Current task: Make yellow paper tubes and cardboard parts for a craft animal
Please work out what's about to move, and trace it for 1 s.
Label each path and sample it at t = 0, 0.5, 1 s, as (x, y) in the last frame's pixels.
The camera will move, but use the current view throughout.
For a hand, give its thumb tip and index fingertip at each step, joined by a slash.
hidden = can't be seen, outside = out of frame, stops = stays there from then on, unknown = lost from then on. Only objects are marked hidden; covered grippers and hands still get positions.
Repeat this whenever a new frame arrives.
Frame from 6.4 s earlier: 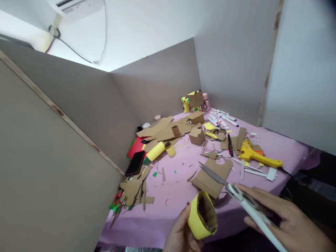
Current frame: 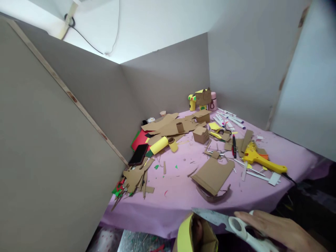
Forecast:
wide yellow paper-covered cardboard tube: (196, 235) (181, 178) (177, 162)
left hand: (201, 213)/(206, 217) (181, 177)/(183, 175) (173, 165)/(179, 155)

